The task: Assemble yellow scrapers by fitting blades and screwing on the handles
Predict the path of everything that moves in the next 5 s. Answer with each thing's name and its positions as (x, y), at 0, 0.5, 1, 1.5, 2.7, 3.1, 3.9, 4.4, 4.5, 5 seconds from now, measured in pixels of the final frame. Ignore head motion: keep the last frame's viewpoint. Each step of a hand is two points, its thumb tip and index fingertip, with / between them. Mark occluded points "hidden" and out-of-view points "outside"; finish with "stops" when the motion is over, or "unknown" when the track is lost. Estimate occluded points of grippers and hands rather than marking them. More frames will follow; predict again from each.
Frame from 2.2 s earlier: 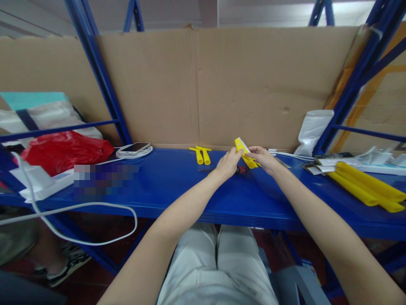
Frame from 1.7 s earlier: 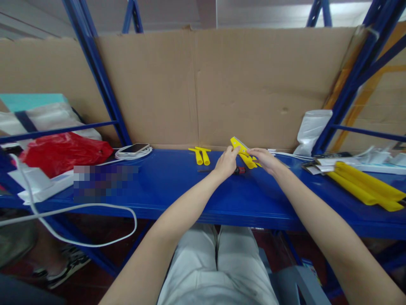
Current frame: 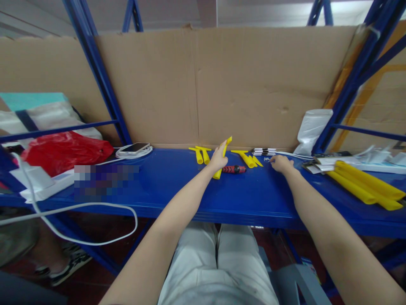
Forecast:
yellow plastic scraper: (223, 156) (223, 156) (224, 155) (224, 156) (231, 168) stops
left hand: (224, 158)/(227, 139) (224, 158)/(228, 139) (225, 158)/(228, 140) (225, 159)/(228, 140) (238, 169)/(239, 148) (238, 168)/(239, 148) (237, 168)/(239, 148) (240, 169)/(245, 149) stops
right hand: (272, 163)/(268, 162) (268, 162)/(264, 162) (269, 163)/(265, 165) (270, 163)/(267, 165) (271, 163)/(267, 163) (271, 163)/(267, 164) (261, 154)/(262, 153) (247, 150)/(253, 149) (246, 151)/(252, 149) (247, 150)/(250, 150)

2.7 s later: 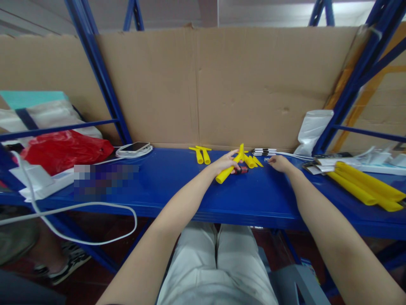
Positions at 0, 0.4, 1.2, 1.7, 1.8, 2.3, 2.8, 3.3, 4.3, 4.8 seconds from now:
yellow plastic scraper: (231, 168) (231, 168) (231, 167) (232, 169) (232, 169) (232, 168) (225, 160) (223, 158) (226, 166) (226, 166)
red and black screwdriver: (240, 170) (240, 170) (240, 170) (240, 170) (240, 170) (240, 170) (233, 170) (238, 157) (265, 143) (265, 142)
left hand: (238, 169)/(239, 148) (238, 169)/(239, 148) (237, 168)/(239, 148) (240, 169)/(245, 149) (240, 169)/(245, 150) (240, 166)/(243, 148) (231, 155)/(223, 142) (228, 152)/(221, 139) (233, 163)/(234, 151) (233, 163)/(232, 150)
right hand: (271, 163)/(267, 163) (271, 164)/(267, 164) (262, 154)/(262, 153) (247, 151)/(254, 149) (246, 151)/(253, 149) (248, 151)/(250, 150) (236, 170)/(236, 166) (248, 152)/(250, 156) (283, 128)/(280, 136) (282, 128)/(279, 135)

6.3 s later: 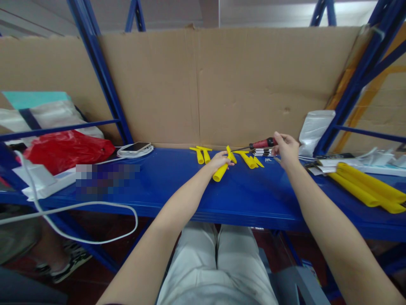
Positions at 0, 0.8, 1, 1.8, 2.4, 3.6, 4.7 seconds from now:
left hand: (232, 164)/(230, 151) (228, 165)/(232, 159) stops

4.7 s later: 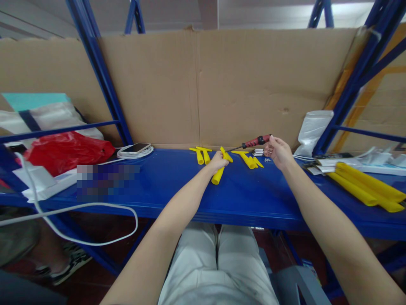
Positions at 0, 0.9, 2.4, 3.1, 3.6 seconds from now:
red and black screwdriver: (252, 142) (254, 148) (249, 169) stops
right hand: (268, 133)/(269, 141) (266, 140)/(268, 144) (259, 164)/(261, 170) (266, 163)/(268, 169) (281, 159)/(281, 159)

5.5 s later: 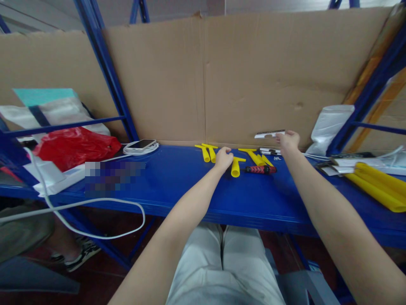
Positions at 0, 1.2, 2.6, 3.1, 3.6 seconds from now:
yellow plastic scraper: (235, 166) (227, 160) (252, 163) (255, 167) (256, 168)
black and white card sleeve: (270, 134) (255, 145) (241, 146) (244, 143) (240, 149)
left hand: (230, 154)/(232, 150) (231, 153)/(232, 154) (235, 150)/(237, 148) (231, 140)/(233, 143) (231, 154)/(225, 143)
right hand: (276, 135)/(279, 130) (264, 148)/(267, 148) (251, 149)/(253, 148) (254, 145)/(257, 145) (251, 149)/(256, 144)

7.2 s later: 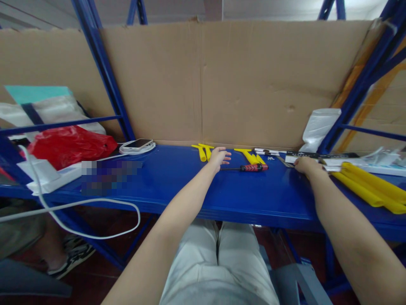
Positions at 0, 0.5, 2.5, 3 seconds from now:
right hand: (296, 163)/(294, 164) (284, 162)/(291, 163) unknown

